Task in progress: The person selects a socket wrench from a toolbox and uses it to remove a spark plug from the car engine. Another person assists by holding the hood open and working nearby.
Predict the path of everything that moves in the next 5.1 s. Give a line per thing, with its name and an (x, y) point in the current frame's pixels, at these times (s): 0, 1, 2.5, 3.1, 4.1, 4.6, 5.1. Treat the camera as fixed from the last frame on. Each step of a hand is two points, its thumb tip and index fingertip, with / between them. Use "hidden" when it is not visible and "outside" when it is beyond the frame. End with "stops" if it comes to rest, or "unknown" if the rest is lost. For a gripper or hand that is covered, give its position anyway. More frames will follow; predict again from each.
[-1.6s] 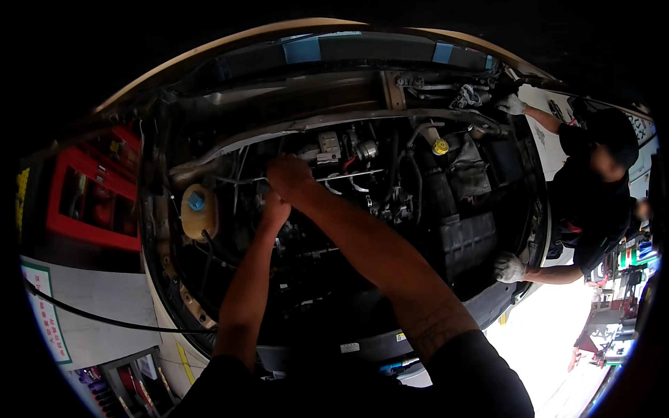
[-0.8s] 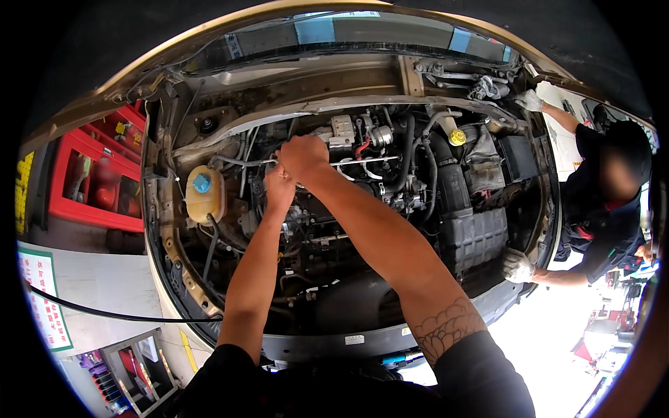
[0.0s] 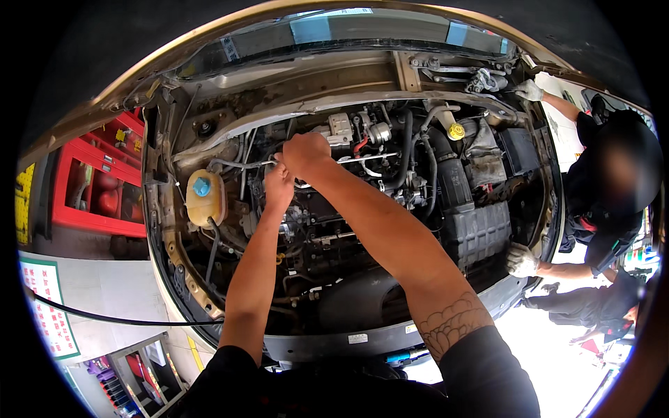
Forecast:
long socket extension with spark plug: hidden (290, 170) (363, 162) (358, 304) outside outside outside
left hand: (292, 167)/(294, 159) (294, 182)/(295, 173) (291, 163)/(294, 150) (304, 262)/(329, 277) unknown
right hand: (294, 164)/(296, 159) (284, 155)/(298, 150) (437, 163)/(433, 178) (400, 345)/(381, 346) outside outside outside

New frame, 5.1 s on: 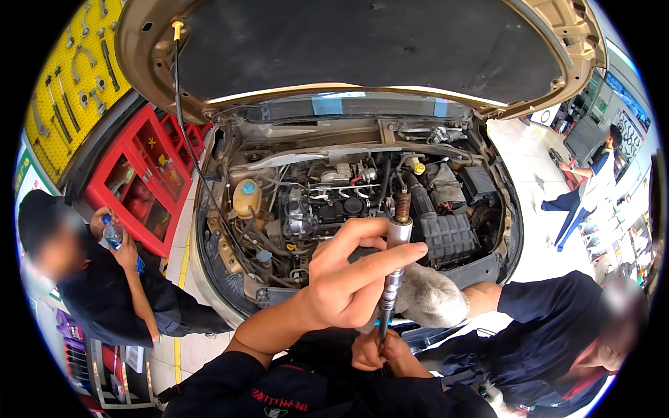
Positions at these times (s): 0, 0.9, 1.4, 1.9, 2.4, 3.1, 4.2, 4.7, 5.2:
long socket extension with spark plug: (393, 274) (515, 338) (515, 338) (515, 338) hidden hidden hidden hidden hidden
left hand: (377, 257)/(411, 247) (285, 339)/(289, 329) (278, 337)/(282, 329) (274, 324)/(277, 321) (386, 385)/(387, 377) (419, 407)/(411, 405) (516, 333)/(511, 339) (541, 225)/(539, 227) (532, 221)/(531, 224)
right hand: (395, 334)/(384, 363) (355, 337)/(359, 349) (345, 381)/(346, 393) outside outside outside (567, 323)/(563, 326) (565, 259)/(562, 261) (554, 212)/(553, 217)

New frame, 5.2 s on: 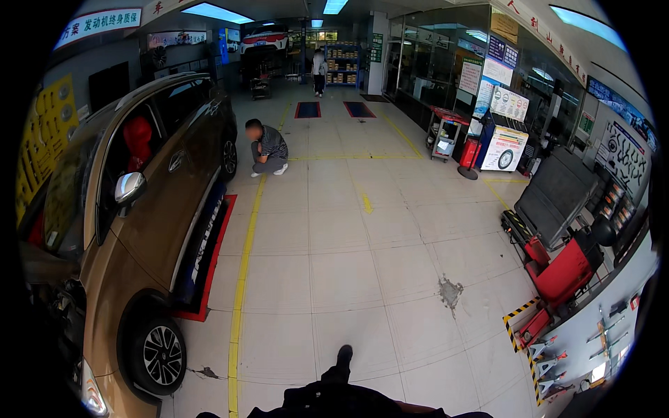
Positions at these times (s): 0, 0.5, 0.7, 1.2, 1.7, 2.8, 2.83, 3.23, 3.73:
left hand: (273, 401)/(273, 405) (339, 229)/(341, 231) (343, 222)/(343, 225) (356, 208)/(355, 213) (366, 150)/(365, 154) (372, 112)/(372, 114) (372, 112)/(372, 114) (373, 106)/(373, 109) (372, 99)/(373, 101)
right hand: (370, 393)/(371, 397) (412, 303)/(410, 310) (416, 272)/(415, 278) (420, 206)/(418, 210) (419, 158)/(418, 162) (396, 112)/(396, 115) (396, 111)/(395, 114) (391, 104)/(391, 106) (390, 96)/(389, 99)

